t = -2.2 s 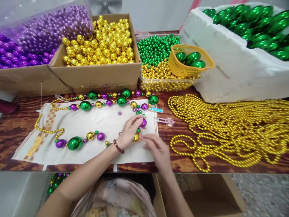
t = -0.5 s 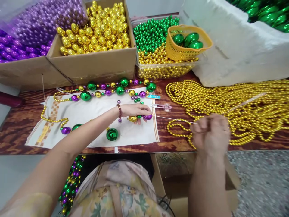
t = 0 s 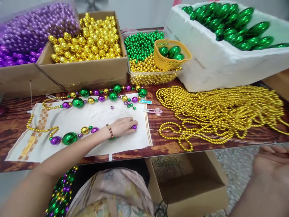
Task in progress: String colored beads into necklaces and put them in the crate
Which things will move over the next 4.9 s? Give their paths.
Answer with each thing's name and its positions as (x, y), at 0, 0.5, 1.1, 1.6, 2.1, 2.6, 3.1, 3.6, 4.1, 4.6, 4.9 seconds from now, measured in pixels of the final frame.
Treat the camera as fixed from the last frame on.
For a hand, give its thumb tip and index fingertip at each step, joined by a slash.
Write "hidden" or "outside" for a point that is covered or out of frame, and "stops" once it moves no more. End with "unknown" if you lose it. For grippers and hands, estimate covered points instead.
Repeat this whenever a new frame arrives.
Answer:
long threaded beading needle: hidden hidden (166, 121) (153, 120) (145, 122) (145, 123) (145, 119) (146, 117) (146, 117) (154, 113) (153, 113)
small gold bead: hidden hidden hidden (143, 95) (133, 103) (141, 111) (145, 124) (147, 126) (148, 126) (157, 117) (153, 109)
large green oval bead: hidden hidden hidden hidden hidden hidden hidden hidden (191, 39) (145, 101) (144, 123)
left hand: (136, 129)/(136, 127) (140, 105)/(139, 104) (148, 68)/(149, 68) (144, 94)/(146, 93) (133, 101)/(138, 100) (140, 105)/(141, 103) (148, 102)/(144, 109) (190, 46)/(180, 51) (201, 32)/(191, 36) (148, 107)/(150, 93) (146, 130)/(151, 115)

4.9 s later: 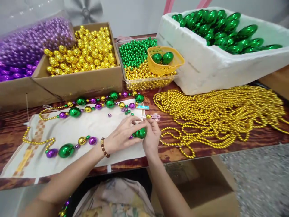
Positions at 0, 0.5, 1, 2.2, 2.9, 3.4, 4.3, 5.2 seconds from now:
long threaded beading needle: (149, 120) (147, 119) (130, 135) (129, 131) (134, 124) (138, 120) (131, 121) (129, 115)
small gold bead: (149, 116) (150, 121) (134, 144) (130, 134) hidden hidden (142, 139) hidden
large green oval bead: (140, 132) (130, 121) (119, 113) (124, 121) (145, 130) (141, 129) (136, 130) (134, 124)
small light purple bead: (110, 116) (110, 116) (110, 116) (110, 116) (110, 116) (114, 114) (124, 111) (131, 119)
left hand: (142, 139)/(147, 124) (126, 116)/(130, 116) (114, 105)/(120, 108) (124, 119)/(125, 113) (147, 132)/(148, 121) (114, 115)/(116, 113) (125, 107)/(124, 109) (131, 108)/(130, 109)
right hand: (147, 119)/(146, 122) (147, 126)/(145, 125) (136, 150)/(132, 150) (132, 141)/(130, 138) (145, 140)/(143, 141) (144, 137)/(142, 139) (145, 141)/(144, 146) (141, 132)/(139, 132)

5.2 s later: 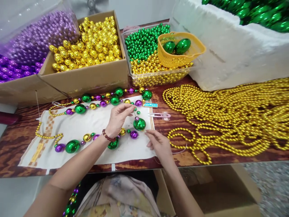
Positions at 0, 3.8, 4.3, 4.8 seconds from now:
partly strung multicolored bead necklace: (87, 138) hidden (104, 145) (104, 145)
long threaded beading needle: (135, 114) hidden hidden (172, 78)
large green oval bead: (140, 124) (157, 123) stops
small light purple bead: (137, 118) hidden (143, 120) (143, 120)
left hand: (136, 107)/(135, 107) (143, 119)/(144, 123) (108, 81)/(112, 82) (95, 62)/(92, 60)

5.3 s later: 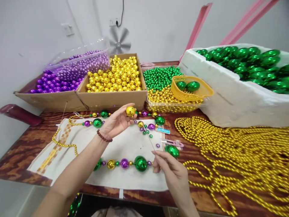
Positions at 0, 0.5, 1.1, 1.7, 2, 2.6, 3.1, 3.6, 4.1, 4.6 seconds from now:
long threaded beading needle: (149, 139) (148, 145) (142, 142) (142, 148) (142, 148) (141, 147) (141, 148) (141, 149) (141, 151) (144, 149)
large gold bead: (131, 112) (133, 125) (130, 125) (131, 125) (134, 129) (133, 130) (131, 130) (133, 131) (131, 130) (138, 133)
left hand: (128, 107)/(133, 104) (132, 124)/(133, 121) (131, 125)/(131, 119) (131, 123)/(133, 121) (136, 129)/(137, 123) (136, 131)/(136, 125) (133, 130)/(131, 128) (134, 131)/(133, 128) (134, 129)/(132, 127) (138, 131)/(140, 129)
right hand: (157, 156)/(152, 154) (154, 160)/(149, 158) (152, 163)/(146, 162) (149, 164)/(144, 162) (147, 161)/(143, 160) (147, 159)/(141, 159) (146, 157)/(141, 159) (147, 159)/(142, 161) (147, 161)/(143, 164) (149, 163)/(144, 163)

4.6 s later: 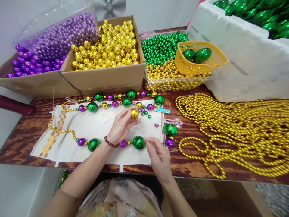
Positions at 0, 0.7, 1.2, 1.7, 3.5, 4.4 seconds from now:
long threaded beading needle: (142, 130) (166, 117) (154, 120) (142, 126) (152, 113) (150, 120)
large gold bead: (135, 114) (167, 126) (157, 130) (146, 134) (155, 125) (157, 134)
small green bead: hidden hidden (141, 108) (131, 107) (153, 117) (153, 125)
large purple bead: hidden hidden hidden hidden (66, 62) (138, 115)
left hand: (134, 111)/(137, 109) (150, 120)/(153, 123) (141, 106)/(140, 106) (131, 105)/(134, 104) (68, 61)/(65, 52) (136, 113)/(139, 110)
right hand: (147, 142)/(143, 142) (166, 138)/(163, 135) (159, 138)/(156, 139) (151, 142)/(148, 143) (157, 132)/(155, 132) (161, 143)/(159, 143)

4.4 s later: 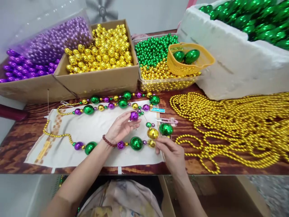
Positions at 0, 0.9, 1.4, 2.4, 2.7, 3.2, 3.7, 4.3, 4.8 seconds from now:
long threaded beading needle: (146, 119) (135, 122) (134, 123) (144, 112) (151, 112) (154, 108) (141, 106) (139, 116) (132, 115)
large gold bead: (153, 133) (145, 137) (142, 137) (153, 131) (158, 133) (161, 129) (152, 128) (145, 125) (144, 135)
small green bead: (149, 125) (140, 129) (138, 129) (150, 126) (156, 127) (158, 123) (148, 121) (141, 118) (140, 133)
large purple bead: (134, 116) (124, 109) (125, 109) (147, 118) (153, 121) (156, 115) (143, 114) (137, 112) (137, 127)
small gold bead: hidden hidden hidden hidden hidden hidden (137, 96) (134, 103) (135, 122)
left hand: (132, 113)/(135, 110) (121, 102)/(126, 103) (123, 102)/(127, 104) (143, 108)/(150, 104) (157, 75)/(159, 78) (160, 72)/(162, 70) (137, 94)/(138, 96) (134, 102)/(135, 101) (132, 102)/(134, 106)
right hand: (157, 141)/(155, 142) (150, 144)/(147, 146) (148, 144)/(145, 145) (154, 133)/(152, 137) (161, 135)/(157, 140) (164, 133)/(160, 137) (156, 133)/(155, 137) (148, 129)/(149, 133) (148, 124)/(147, 125)

